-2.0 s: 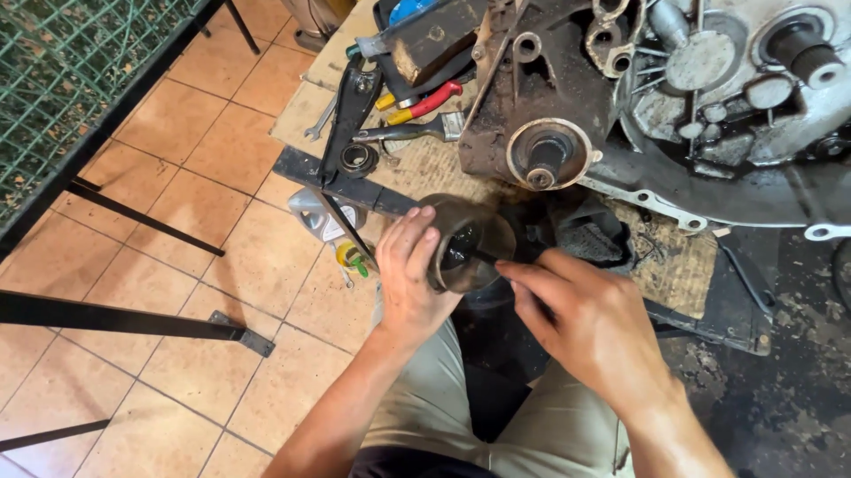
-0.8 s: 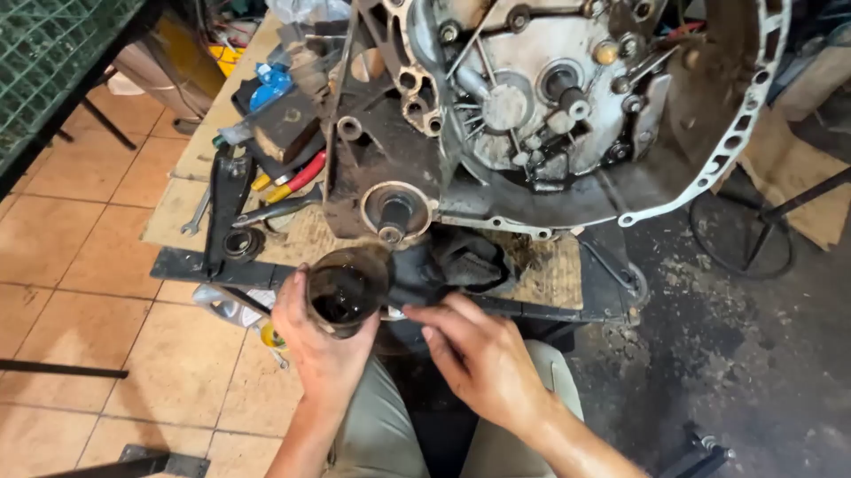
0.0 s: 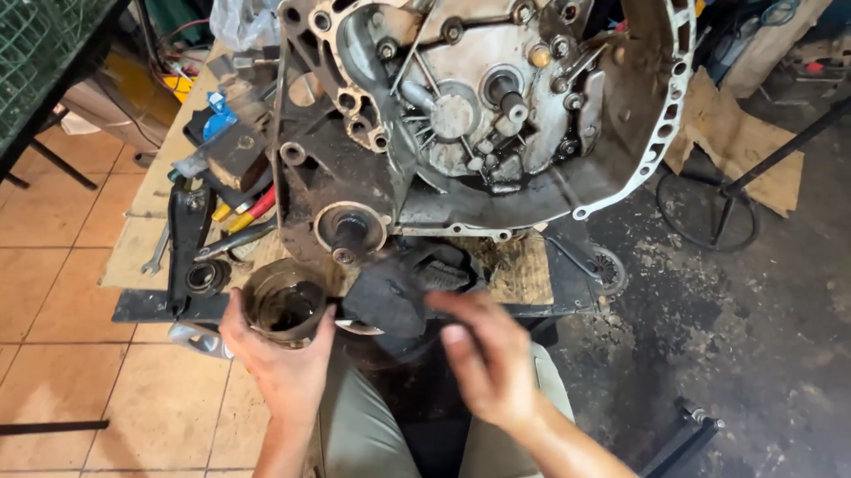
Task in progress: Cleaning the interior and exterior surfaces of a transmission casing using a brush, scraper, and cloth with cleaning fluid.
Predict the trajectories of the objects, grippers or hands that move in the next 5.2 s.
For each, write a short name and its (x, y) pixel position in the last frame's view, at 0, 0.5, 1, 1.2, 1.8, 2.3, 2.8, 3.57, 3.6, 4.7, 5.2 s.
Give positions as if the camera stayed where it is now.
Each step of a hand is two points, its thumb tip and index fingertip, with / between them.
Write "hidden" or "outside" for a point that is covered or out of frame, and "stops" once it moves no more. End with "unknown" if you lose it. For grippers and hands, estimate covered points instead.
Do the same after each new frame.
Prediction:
round metal cup: (285, 301) (278, 267) (285, 269) stops
black-handled brush: (432, 303) (602, 96) (587, 71) (569, 71) (551, 64) (562, 74) (552, 75) (580, 78) (574, 69) (580, 72) (559, 79)
left hand: (330, 308)/(232, 291) (326, 284)/(218, 262) (426, 400)/(405, 371) (457, 421)/(458, 400) (456, 418)/(460, 403) (458, 416)/(458, 408) (455, 423)/(458, 412) stops
right hand: (457, 328)/(440, 297) (602, 136)/(610, 99) (581, 118)/(591, 75) (561, 124)/(573, 79) (543, 117)/(555, 75) (567, 111)/(567, 74) (561, 110)/(562, 73) (589, 112)/(583, 80) (581, 112)/(576, 78) (572, 122)/(570, 87) (545, 127)/(544, 91)

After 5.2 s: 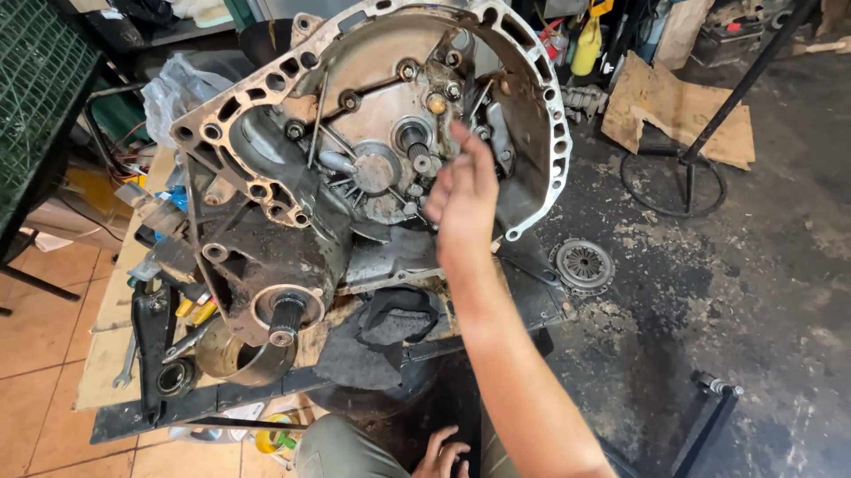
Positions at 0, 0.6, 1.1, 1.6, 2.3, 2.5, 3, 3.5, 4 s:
black-handled brush: (459, 117) (471, 128) (470, 138) (459, 184) (513, 105) (521, 98) (516, 97) (522, 88) (513, 111)
right hand: (458, 162)/(450, 130) (462, 166)/(451, 152) (465, 170)/(453, 158) (467, 205)/(465, 185) (538, 106)/(557, 114) (546, 95)/(570, 109) (538, 93)/(553, 92) (541, 97)/(552, 91) (536, 103)/(542, 94)

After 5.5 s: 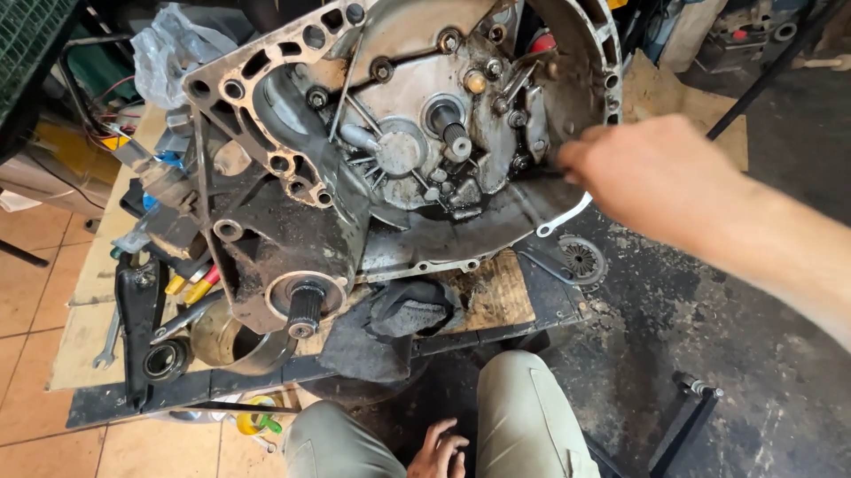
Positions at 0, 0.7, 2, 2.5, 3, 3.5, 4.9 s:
black-handled brush: (556, 167) (543, 189) (508, 185) (510, 190) (493, 179) (494, 191) (498, 189)
right hand: (611, 176)/(578, 167) (567, 206)/(553, 194) (543, 213)/(521, 184) (562, 225)/(519, 196) (531, 193)/(502, 175) (535, 199)/(501, 186) (544, 197)/(511, 180)

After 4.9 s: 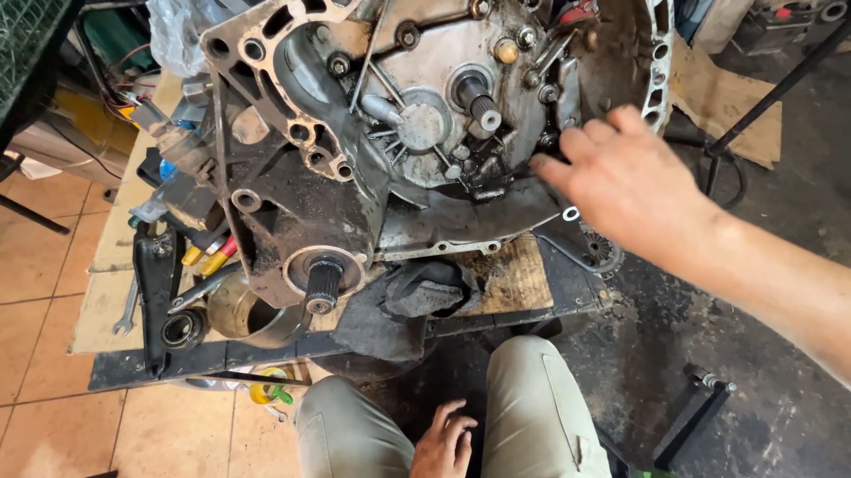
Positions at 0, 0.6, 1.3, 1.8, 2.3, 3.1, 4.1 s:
black-handled brush: (527, 170) (502, 156) (500, 150) (478, 175) (473, 191) (513, 190) (423, 142)
dark gray cloth: (402, 304) (402, 304) (402, 304) (402, 304) (402, 304) (434, 286) (434, 258)
left hand: (466, 434)/(473, 425) (466, 433)/(474, 424) (466, 433)/(473, 424) (462, 432)/(470, 423) (452, 342)/(450, 316) (422, 301)/(414, 285) (433, 266)/(448, 254)
right hand: (576, 180)/(541, 160) (569, 169)/(514, 144) (555, 170)/(514, 151) (499, 206)/(482, 165) (491, 206)/(477, 175) (527, 200)/(490, 178) (425, 152)/(427, 148)

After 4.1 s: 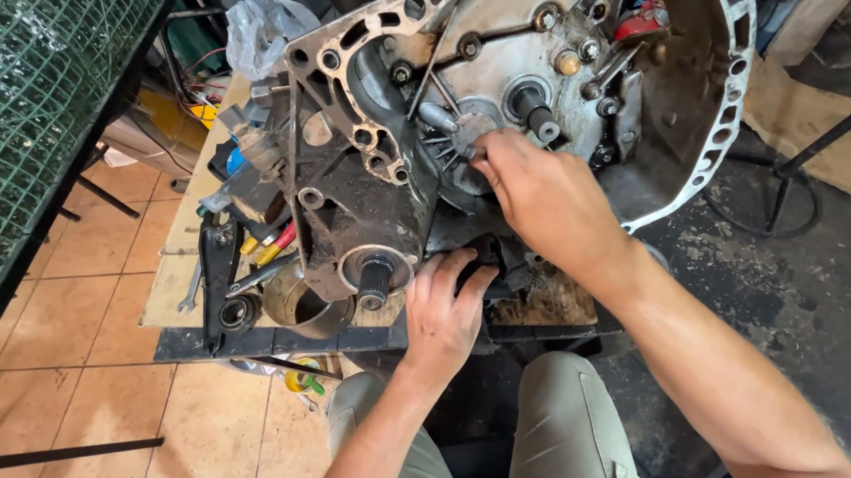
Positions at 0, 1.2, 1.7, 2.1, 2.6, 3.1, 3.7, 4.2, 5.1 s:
black-handled brush: (477, 154) (484, 145) (512, 199) (547, 239) (517, 232) (506, 235) (489, 242) (590, 275) (690, 303)
dark gray cloth: (484, 270) (488, 271) (493, 275) (484, 290) (476, 298) (459, 308) (453, 323) (460, 332) (489, 208)
left hand: (478, 276)/(494, 265) (470, 275)/(482, 250) (468, 279)/(484, 257) (454, 298)/(479, 282) (445, 331)/(456, 286) (456, 330)/(429, 309) (452, 337)/(416, 328) (422, 327)/(420, 324) (476, 267)/(479, 221)
right hand: (480, 164)/(480, 160) (483, 163)/(482, 160) (502, 203)/(498, 190) (537, 255)/(517, 230) (502, 244)/(484, 236) (494, 246)/(476, 239) (484, 254)/(475, 249) (581, 276)/(559, 262) (700, 307)/(668, 292)

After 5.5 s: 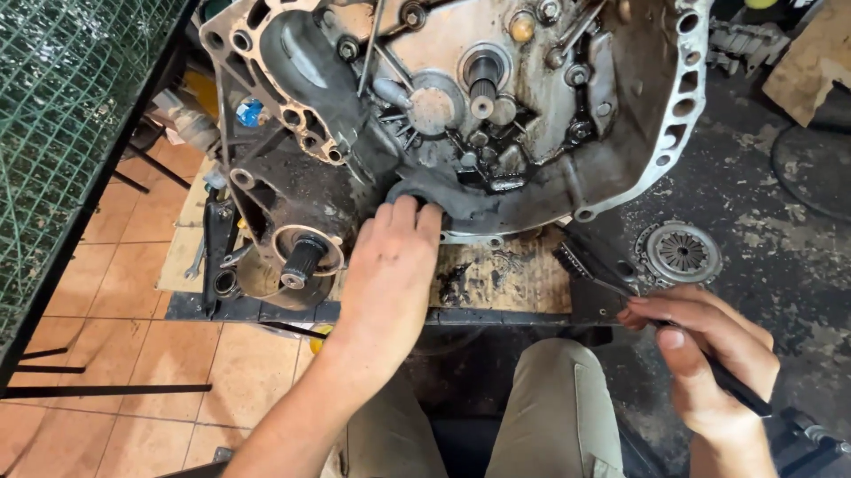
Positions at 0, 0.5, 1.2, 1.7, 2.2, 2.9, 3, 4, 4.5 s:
black-handled brush: (656, 320) (628, 302) (670, 301) (646, 277) (625, 217) (642, 198) (647, 188) stops
dark gray cloth: (441, 197) (444, 184) (451, 150) (452, 173) (477, 181) (513, 165) (515, 157) (469, 181) (491, 171)
left hand: (401, 258)/(428, 220) (412, 214)/(427, 202) (423, 160)/(415, 140) (539, 251)/(469, 201) (523, 251)/(500, 205) (552, 184)/(545, 191) (557, 183)/(539, 210) (487, 219)/(497, 210) (521, 204)/(519, 207)
right hand: (664, 324)/(637, 305) (630, 307)/(606, 290) (682, 314)/(656, 290) (647, 276)/(628, 256) (620, 229)/(604, 213) (644, 204)/(634, 184) (654, 201)/(640, 175) (655, 196)/(631, 165) (650, 198)/(629, 165)

